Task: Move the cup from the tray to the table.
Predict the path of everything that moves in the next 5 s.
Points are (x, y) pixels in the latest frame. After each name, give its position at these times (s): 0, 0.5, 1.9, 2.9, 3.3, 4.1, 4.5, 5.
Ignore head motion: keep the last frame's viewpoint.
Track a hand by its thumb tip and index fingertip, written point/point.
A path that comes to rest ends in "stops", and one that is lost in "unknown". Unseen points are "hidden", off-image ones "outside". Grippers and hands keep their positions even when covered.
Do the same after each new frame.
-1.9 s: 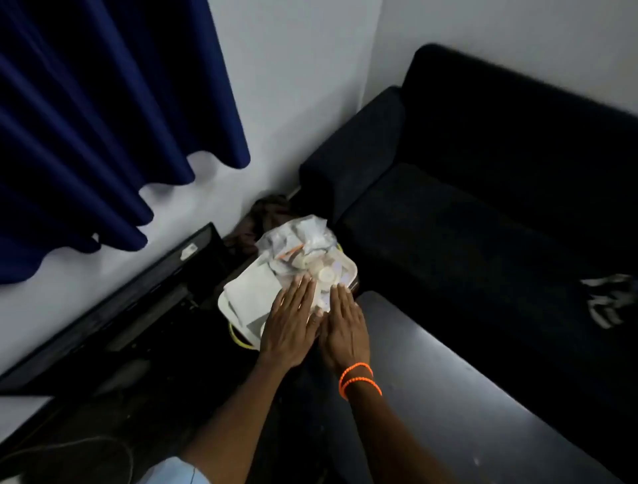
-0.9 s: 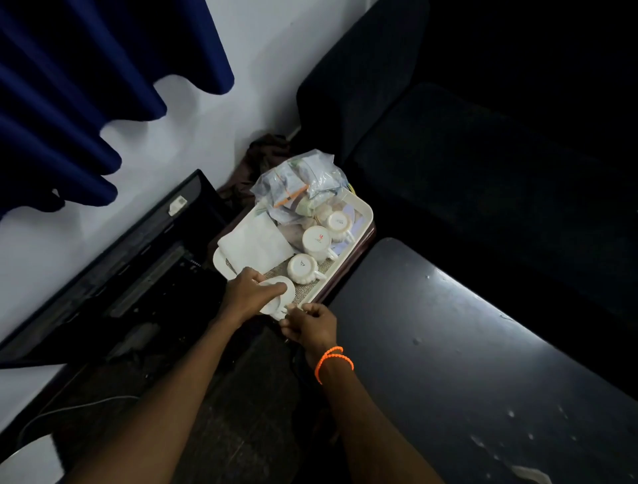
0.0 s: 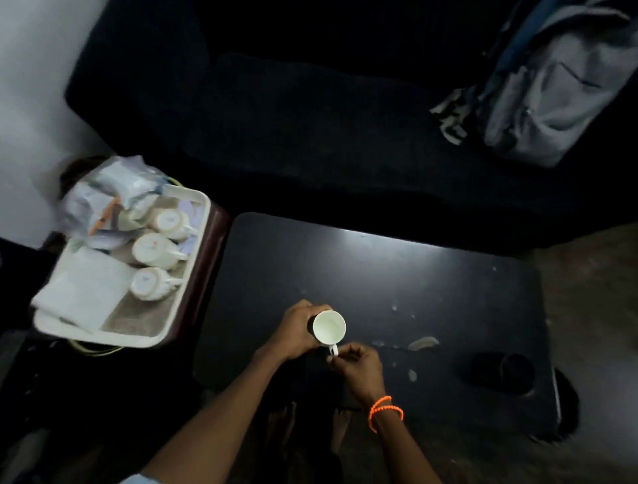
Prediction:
white mug: (329, 327) (406, 369) (417, 368) stops
white ribbed teacup: (151, 283) (151, 283) (153, 283) (245, 321) (330, 366) (339, 362) stops
left hand: (327, 349)/(333, 316) (395, 377)/(410, 354) (141, 271)/(140, 281) (252, 342)/(252, 311) (318, 375)/(339, 353) (292, 353)/(313, 332) (188, 285)/(181, 264) (132, 235)/(150, 248)
right hand: (328, 364)/(333, 360) (402, 401)/(406, 400) (173, 291)/(176, 275) (256, 345)/(262, 341) (326, 394)/(333, 394) (311, 415)/(317, 417) (209, 333)/(215, 336) (165, 251)/(170, 265)

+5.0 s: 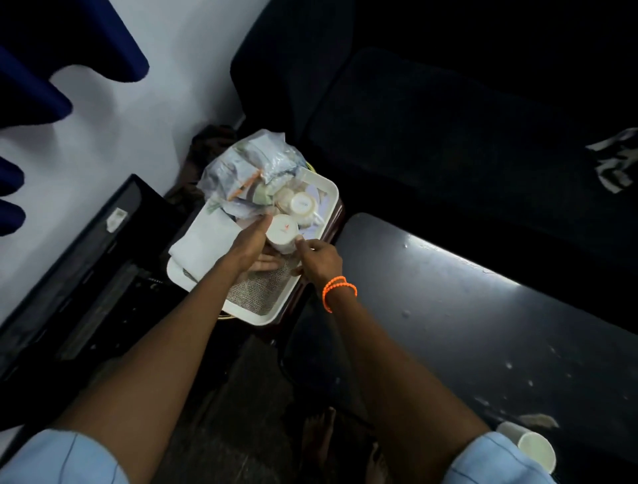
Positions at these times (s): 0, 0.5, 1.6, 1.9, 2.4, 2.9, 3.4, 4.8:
white mug: (282, 233) (349, 283) (454, 336) stops
small white teacup: (302, 207) (302, 207) (302, 207) (302, 207) (301, 206) (304, 212) (405, 252) (523, 368)
left hand: (272, 211)/(277, 227) (344, 275)/(332, 258) (442, 357)/(448, 318) (417, 328)/(409, 296) (305, 207)/(289, 190) (296, 198)/(294, 203) (418, 279)/(415, 243) (491, 407)/(484, 374)
right hand: (298, 236)/(294, 250) (385, 260)/(354, 283) (491, 305)/(449, 319) (491, 291)/(474, 304) (333, 206)/(317, 219) (349, 193)/(319, 221) (454, 221)/(411, 240) (538, 406)/(553, 403)

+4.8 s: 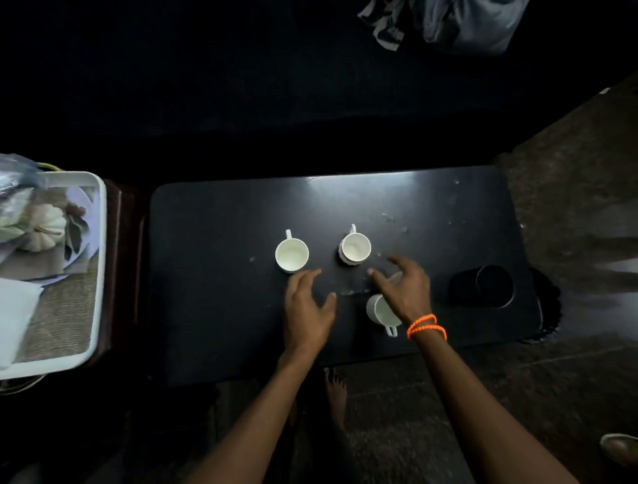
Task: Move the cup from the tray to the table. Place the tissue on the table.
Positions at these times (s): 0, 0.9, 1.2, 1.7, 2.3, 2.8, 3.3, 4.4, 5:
white mug: (383, 310) (367, 319) (366, 320) (370, 322) (370, 322) (370, 322) (370, 322) (376, 319) (381, 323)
white mug: (292, 254) (292, 254) (292, 254) (292, 255) (307, 252) (315, 259) (310, 260) stops
small white teacup: (355, 248) (355, 248) (355, 248) (355, 248) (363, 250) (367, 255) stops
left hand: (332, 298)/(319, 274) (316, 351)/(303, 312) (319, 348)/(301, 308) (313, 268)/(270, 242) (317, 268)/(298, 243) (325, 276)/(307, 249) (335, 291)/(293, 262) (340, 335)/(308, 306) (230, 298)/(206, 290)
right hand: (369, 273)/(386, 262) (354, 335)/(375, 305) (348, 331)/(374, 303) (345, 261)/(372, 243) (351, 257)/(368, 245) (356, 263)/(374, 248) (353, 282)/(382, 264) (359, 333)/(382, 307) (236, 296)/(243, 266)

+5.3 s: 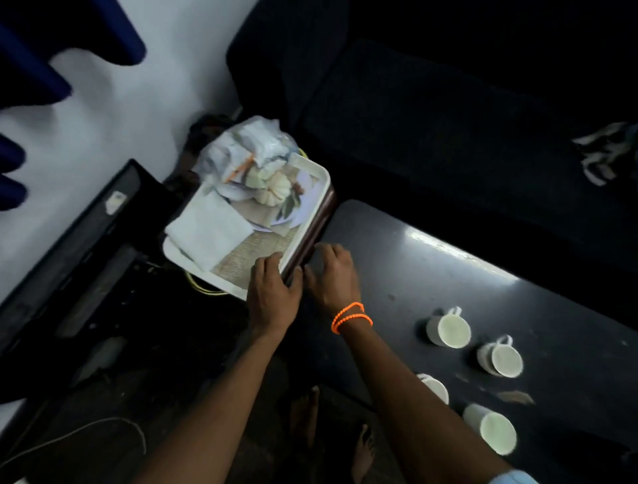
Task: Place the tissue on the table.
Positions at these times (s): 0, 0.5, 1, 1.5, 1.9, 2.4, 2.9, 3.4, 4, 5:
white paper tissues: (209, 230) (209, 230) (212, 229) (235, 219) (301, 243) (426, 287) (566, 386) outside outside (609, 457)
black mesh holder: (620, 470) (620, 470) (620, 470) (620, 470) (620, 470) (620, 470) (620, 470) (620, 470) (620, 470) (593, 462)
left hand: (297, 272)/(282, 258) (214, 251)/(204, 240) (207, 251)/(200, 238) (183, 245)/(182, 243) (282, 220)/(293, 228) (432, 295)/(433, 287) (579, 410)/(570, 394) outside outside (597, 445)/(568, 424)
right hand: (306, 270)/(317, 253) (234, 223)/(250, 214) (208, 220)/(228, 215) (240, 222)/(240, 216) (310, 246)/(301, 237) (447, 301)/(447, 291) (591, 423)/(603, 408) outside outside outside/(623, 464)

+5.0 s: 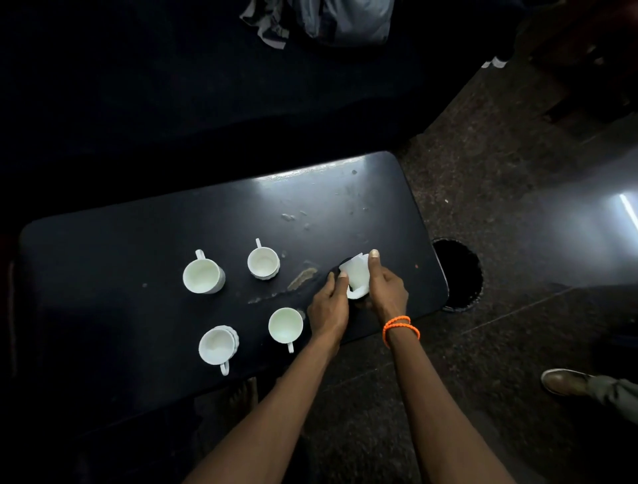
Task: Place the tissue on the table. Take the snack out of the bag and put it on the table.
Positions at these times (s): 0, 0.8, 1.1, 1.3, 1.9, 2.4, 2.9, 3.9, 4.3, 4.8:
black mesh holder: (354, 285) (336, 284) stops
clear zip bag: outside outside outside outside outside outside outside outside outside (21, 223)
left hand: (342, 275)/(333, 270) (313, 269)/(326, 278) (218, 259)/(239, 274) (114, 269)/(138, 285) outside outside outside outside outside outside/(17, 258)
right hand: (374, 250)/(357, 275) (332, 245)/(357, 241) (223, 245)/(250, 228) (126, 271)/(155, 246) outside outside outside outside outside (13, 221)/outside

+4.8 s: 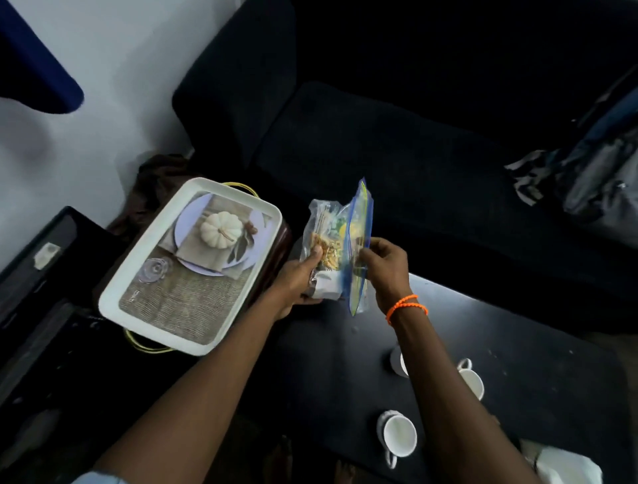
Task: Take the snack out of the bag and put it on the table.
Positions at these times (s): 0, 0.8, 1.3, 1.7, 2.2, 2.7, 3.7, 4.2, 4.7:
clear zip bag: (339, 247) (346, 278) (353, 288) (331, 272) (330, 268) (342, 275) (322, 265) (338, 273) (331, 289)
orange-yellow snack packet: hidden hidden hidden (328, 270) (396, 295) hidden hidden (382, 310) (382, 310)
green snack packet: hidden (358, 271) (351, 280) (329, 251) (333, 250) (336, 255) (376, 302) (364, 283) (364, 283)
green snack packet: hidden (333, 279) (326, 276) (320, 273) (314, 269) (310, 268) (304, 266) (310, 266) (307, 277)
left hand: (322, 249)/(327, 271) (303, 240)/(312, 232) (327, 260)/(338, 250) (299, 239)/(301, 231) (300, 234)/(300, 231) (327, 249)/(325, 246) (279, 239)/(280, 241) (301, 251)/(302, 252) (292, 258)/(293, 258)
right hand: (362, 256)/(355, 247) (410, 297)/(418, 283) (329, 293)/(334, 301) (337, 277)/(338, 273) (403, 302)/(411, 298) (347, 254)/(344, 256) (379, 289)/(395, 299) (302, 264)/(310, 270) (307, 277)/(316, 275)

